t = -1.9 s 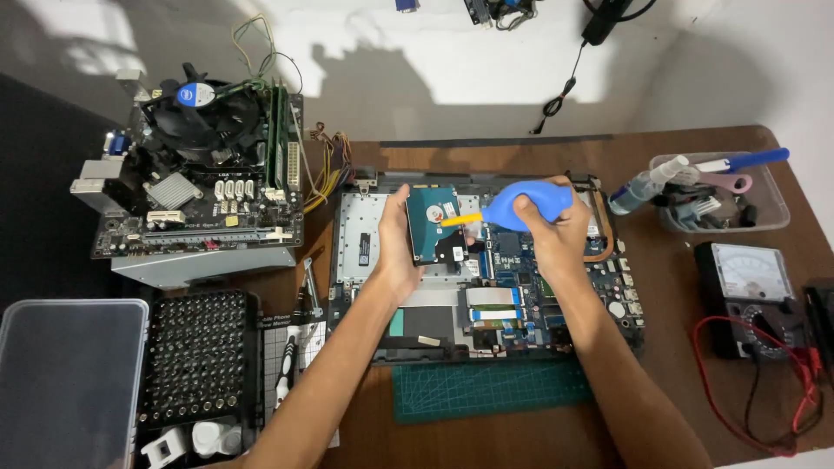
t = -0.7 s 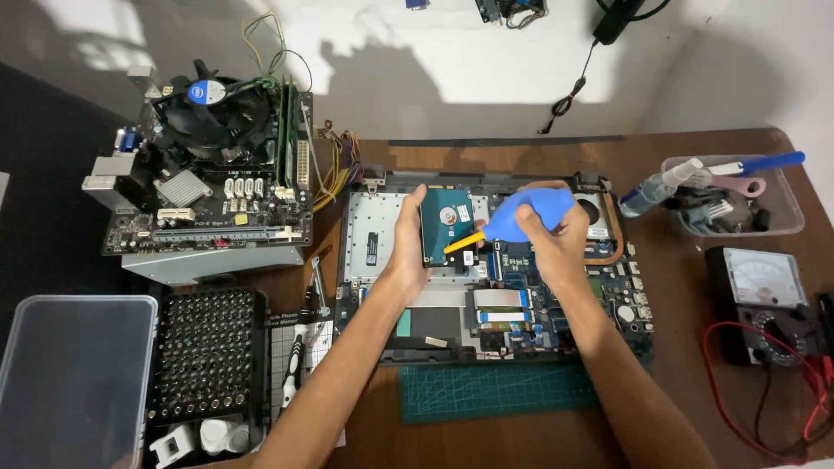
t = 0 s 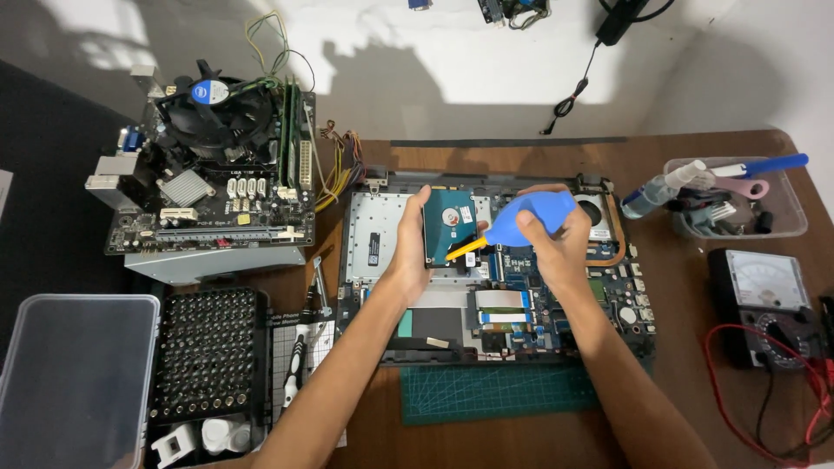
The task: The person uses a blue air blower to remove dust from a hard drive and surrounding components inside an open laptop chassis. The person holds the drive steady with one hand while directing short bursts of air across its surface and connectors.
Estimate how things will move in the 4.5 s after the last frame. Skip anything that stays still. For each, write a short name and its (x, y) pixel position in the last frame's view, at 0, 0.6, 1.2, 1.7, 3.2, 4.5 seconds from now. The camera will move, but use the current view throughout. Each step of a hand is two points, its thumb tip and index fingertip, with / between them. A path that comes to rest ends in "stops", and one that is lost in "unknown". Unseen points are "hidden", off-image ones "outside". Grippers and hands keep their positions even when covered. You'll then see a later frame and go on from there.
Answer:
right hand: (517, 206)/(523, 217) (517, 209)/(520, 216) (517, 208)/(519, 209) (518, 202)/(527, 216) (514, 216)/(525, 196) (505, 217)/(511, 222)

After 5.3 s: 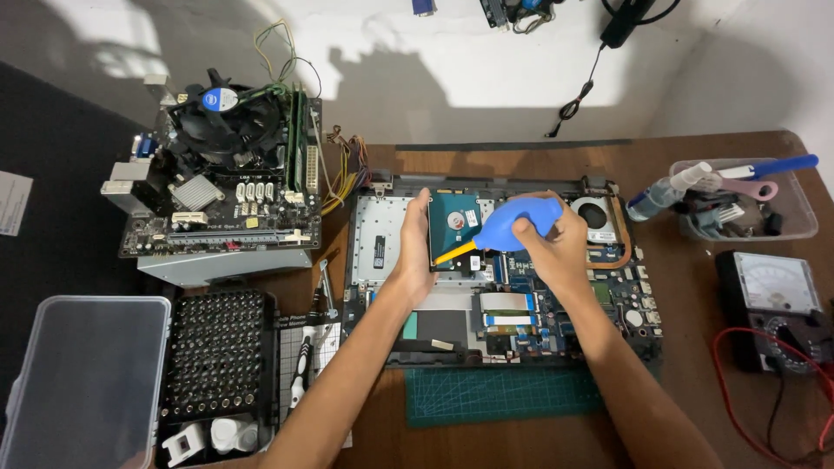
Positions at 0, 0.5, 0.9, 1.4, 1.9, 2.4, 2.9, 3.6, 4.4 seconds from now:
blue air blower with yellow nozzle: (516, 224) (517, 223) (521, 206) (513, 209) (529, 205) (539, 214) (543, 213) (540, 214) (535, 225)
left hand: (413, 198)/(436, 206) (413, 196)/(441, 205) (426, 191)/(457, 202) (420, 190)/(453, 200) (414, 198)/(437, 205) (416, 197)/(436, 204) (423, 196)/(439, 208) (428, 192)/(434, 208) (438, 182)/(438, 198)
right hand: (515, 216)/(512, 222) (497, 239)/(509, 210) (504, 222)/(529, 183) (495, 231)/(525, 186) (506, 220)/(547, 180) (521, 206)/(545, 209) (520, 208)/(550, 199) (524, 200)/(548, 211) (519, 224)/(533, 206)

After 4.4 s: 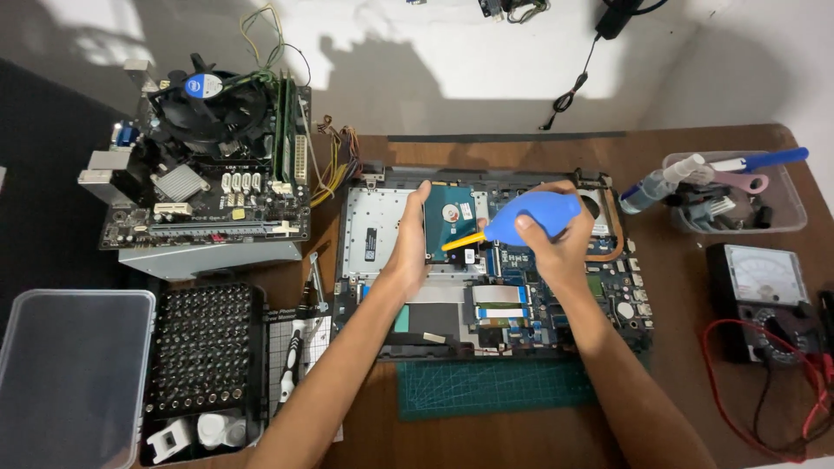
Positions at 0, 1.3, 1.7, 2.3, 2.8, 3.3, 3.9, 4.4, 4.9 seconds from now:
blue air blower with yellow nozzle: (529, 218) (547, 207) (545, 188) (530, 198) (537, 193) (535, 194) (540, 198) (545, 188) (544, 188)
left hand: (431, 173)/(432, 190) (424, 187)/(428, 199) (420, 190)/(432, 201) (434, 182)/(423, 192) (437, 183)/(418, 192) (439, 187)/(425, 191) (443, 186)/(422, 191) (436, 182)/(422, 190) (432, 182)/(420, 190)
right hand: (513, 216)/(527, 199) (527, 205)/(559, 180) (532, 189)/(548, 182) (523, 188)/(535, 203) (534, 184)/(549, 207) (530, 186)/(548, 207) (537, 181)/(554, 208) (545, 176)/(559, 202) (543, 181)/(560, 202)

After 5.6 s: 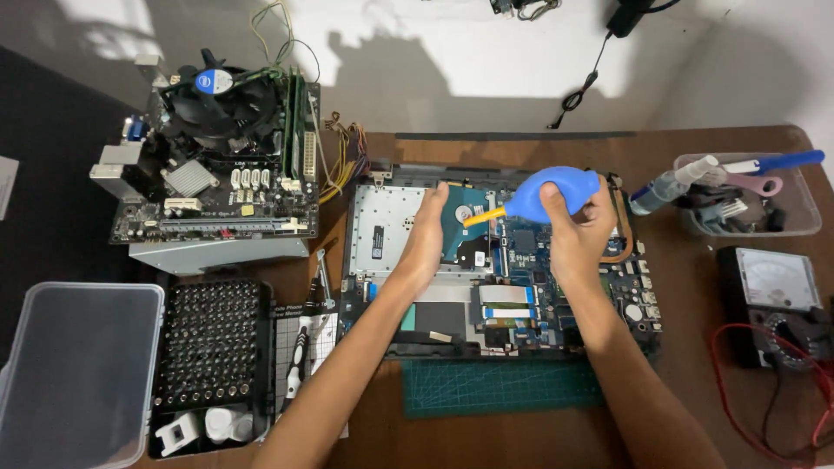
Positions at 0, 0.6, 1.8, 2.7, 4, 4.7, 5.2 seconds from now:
blue air blower with yellow nozzle: (549, 194) (543, 201) (548, 198) (551, 194) (565, 216) (549, 208) (550, 208)
right hand: (549, 183)/(567, 211) (537, 191)/(559, 214) (546, 183)/(568, 211) (545, 180)/(567, 205) (563, 187)/(589, 197) (539, 188)/(568, 184) (545, 195)/(557, 183)

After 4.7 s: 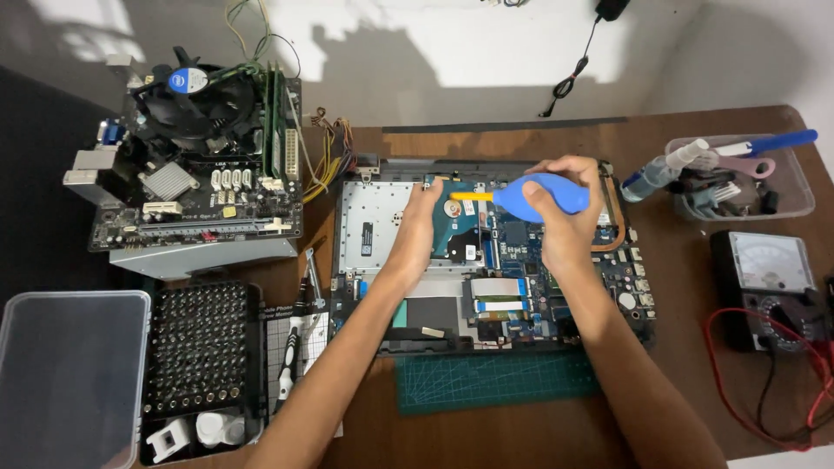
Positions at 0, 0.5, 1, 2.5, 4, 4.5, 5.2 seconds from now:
blue air blower with yellow nozzle: (537, 198) (538, 198) (543, 214) (544, 207) (543, 213) (547, 227) (551, 225)
right hand: (526, 178)/(555, 172) (532, 184)/(544, 172) (547, 187)/(562, 203) (572, 185)/(561, 191) (555, 192)/(542, 196) (563, 202)/(553, 210) (571, 206)/(560, 210)

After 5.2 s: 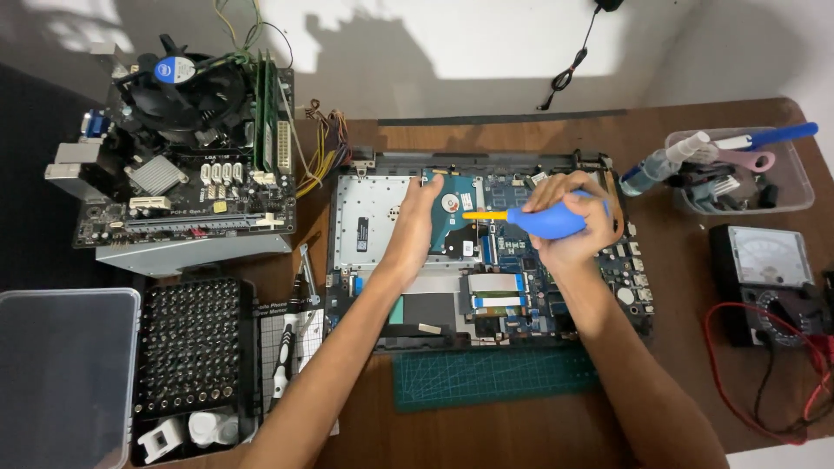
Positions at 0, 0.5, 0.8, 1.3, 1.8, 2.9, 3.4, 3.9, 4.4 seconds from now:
blue air blower with yellow nozzle: (550, 219) (546, 166) (546, 158) (541, 171) (534, 171) (537, 179) stops
right hand: (570, 199)/(559, 204) (545, 185)/(565, 144) (554, 161)/(552, 131) (534, 169)/(537, 167) (522, 179)/(537, 180) (519, 179)/(541, 190) (525, 172)/(546, 190) (526, 168)/(552, 192) (516, 178)/(547, 195)

